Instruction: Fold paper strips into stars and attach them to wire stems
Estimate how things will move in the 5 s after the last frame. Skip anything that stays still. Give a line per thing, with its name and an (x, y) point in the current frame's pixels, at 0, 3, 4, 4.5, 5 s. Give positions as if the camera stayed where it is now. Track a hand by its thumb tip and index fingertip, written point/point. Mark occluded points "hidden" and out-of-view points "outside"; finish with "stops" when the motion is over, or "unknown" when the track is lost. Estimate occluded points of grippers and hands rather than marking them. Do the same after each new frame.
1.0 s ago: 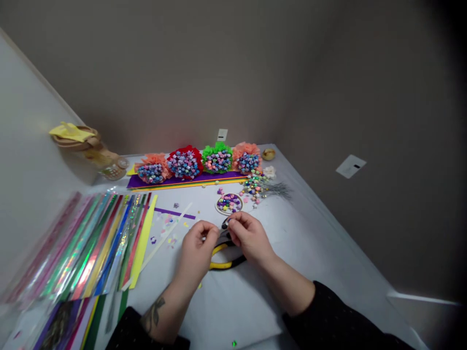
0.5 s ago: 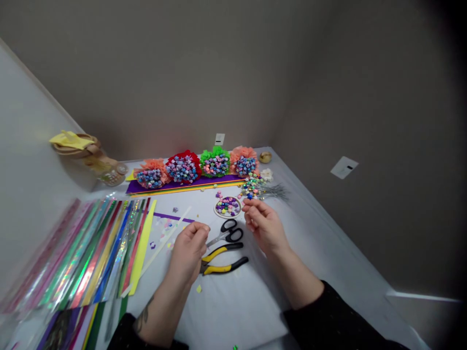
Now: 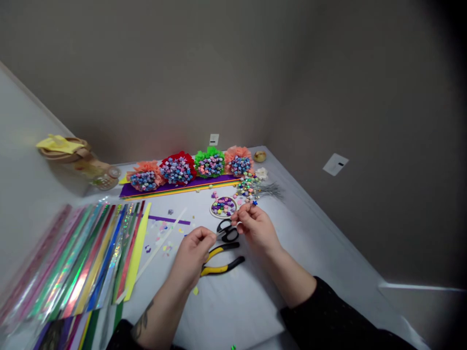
left hand: (217, 234)/(213, 241) (197, 244)/(201, 240) (144, 269)/(144, 258) (144, 258)/(147, 259) (170, 217)/(174, 215)

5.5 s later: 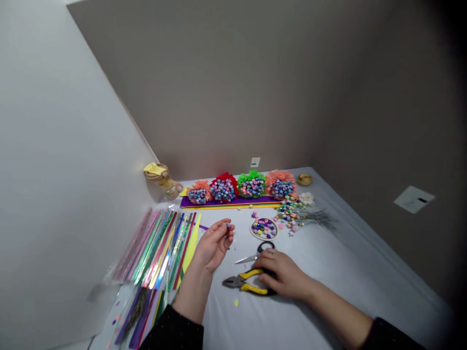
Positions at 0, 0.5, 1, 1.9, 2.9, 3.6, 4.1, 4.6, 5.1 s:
coiled gold wire ring: (263, 228) (263, 228) (263, 228) (263, 228) (251, 220) (235, 232) (239, 227) stops
bundle of silver wire stems: hidden hidden hidden hidden hidden hidden hidden (169, 263) (182, 270)
small lilac paper star: (229, 226) (257, 256) (249, 252) hidden hidden hidden hidden hidden hidden
left hand: (228, 223)/(229, 223) (259, 256)/(256, 258) (248, 250)/(250, 255) (245, 256)/(245, 256) (258, 266)/(255, 269) (233, 247)/(241, 243) (225, 250)/(228, 244) (171, 296)/(166, 295) (186, 293)/(186, 300)
right hand: (260, 277)/(254, 272) (263, 263)/(254, 254) (264, 256)/(261, 255) (259, 203)/(259, 204) (262, 232)/(258, 234) (261, 224)/(257, 224) (244, 253)/(242, 253) (247, 260)/(245, 263) (236, 280)/(233, 279)

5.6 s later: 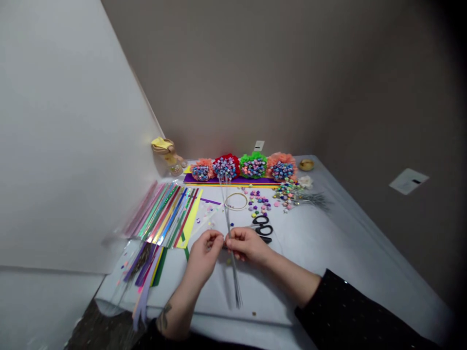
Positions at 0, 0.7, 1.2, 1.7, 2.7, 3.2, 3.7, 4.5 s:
bundle of silver wire stems: (230, 239) (226, 244) (229, 242) (235, 238) (185, 234) (184, 217) (177, 219) (177, 219)
single silver wire stem: hidden hidden hidden hidden (221, 260) (227, 252) (232, 238) (233, 227)
left hand: (223, 238)/(223, 241) (215, 232)/(215, 240) (211, 233)/(210, 242) (184, 229)/(186, 236) (204, 230)/(203, 237) (198, 235)/(200, 227) (232, 226)/(232, 234) (231, 213)/(228, 219)
right hand: (225, 242)/(230, 247) (222, 247)/(229, 251) (227, 244)/(230, 245) (232, 238)/(234, 243) (215, 260)/(223, 258) (226, 248)/(231, 251) (233, 243)/(235, 246) (239, 237)/(239, 241)

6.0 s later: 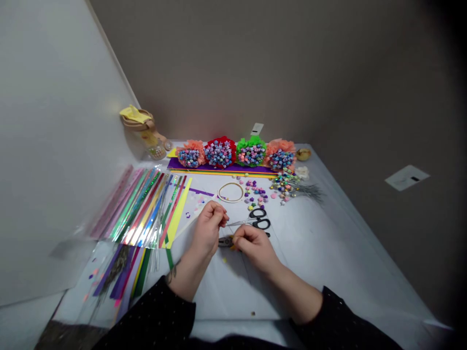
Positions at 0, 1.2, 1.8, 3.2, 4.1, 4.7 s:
yellow and black pliers: (228, 242) (228, 242) (228, 242) (228, 242) (235, 243) (261, 213)
single silver wire stem: (229, 229) (236, 228) (251, 218) (247, 207) (238, 185) (221, 189)
left hand: (224, 207)/(222, 214) (237, 215)/(239, 219) (249, 229)/(246, 235) (245, 220)/(240, 230) (220, 207)/(221, 212) (204, 204)/(207, 204)
right hand: (237, 241)/(237, 246) (239, 228)/(241, 234) (256, 211)/(254, 217) (255, 217)/(250, 211) (245, 263)/(244, 239) (254, 232)/(248, 225)

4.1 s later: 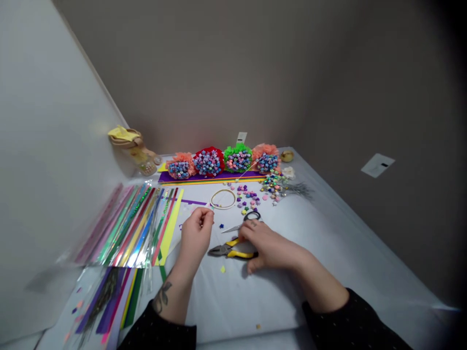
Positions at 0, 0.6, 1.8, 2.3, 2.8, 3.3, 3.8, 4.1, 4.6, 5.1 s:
yellow and black pliers: (231, 250) (251, 214) (254, 211) (244, 223) (243, 225) (245, 226) (247, 237) (239, 264) (257, 218) (245, 222)
single silver wire stem: (228, 190) (211, 194) (210, 200) (221, 210) (222, 214) (223, 214) (222, 226) (212, 248) (223, 209) (219, 211)
left hand: (212, 213)/(213, 218) (195, 211)/(198, 211) (186, 210)/(186, 197) (217, 220)/(220, 211) (220, 223)/(223, 222) (216, 220)/(221, 224) (218, 217)/(217, 221) (220, 220)/(215, 221) (213, 226)/(214, 232) (213, 219)/(214, 224)
right hand: (244, 269)/(240, 244) (248, 234)/(242, 228) (248, 225)/(243, 225) (240, 236)/(239, 242) (242, 238)/(244, 242) (239, 240)/(242, 246) (249, 252)/(251, 255) (251, 288)/(245, 290) (254, 236)/(256, 238) (246, 237)/(241, 235)

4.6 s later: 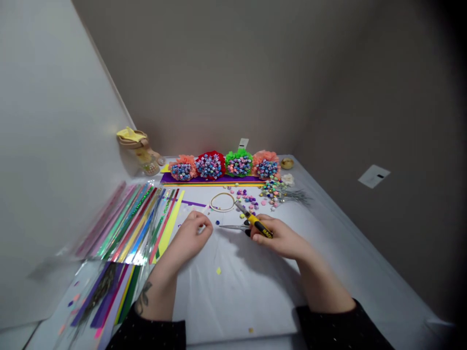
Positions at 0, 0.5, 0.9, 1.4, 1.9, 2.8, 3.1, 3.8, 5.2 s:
yellow and black pliers: (254, 221) (243, 224) (243, 224) (243, 225) (243, 221) (243, 219) (243, 218) (242, 221) (240, 226)
left hand: (211, 227)/(212, 233) (212, 220)/(212, 225) (212, 220)/(212, 227) (213, 222)/(212, 227) (207, 217)/(208, 221) (212, 221)/(213, 228) (213, 221)/(214, 228) (214, 222)/(215, 228) (211, 224)/(214, 232)
right hand: (251, 239)/(253, 241) (243, 239)/(239, 238) (242, 241)/(238, 239) (240, 241)/(242, 244) (240, 238)/(234, 226) (244, 231)/(239, 223) (245, 231)/(239, 220) (243, 233)/(235, 226) (238, 244)/(230, 235)

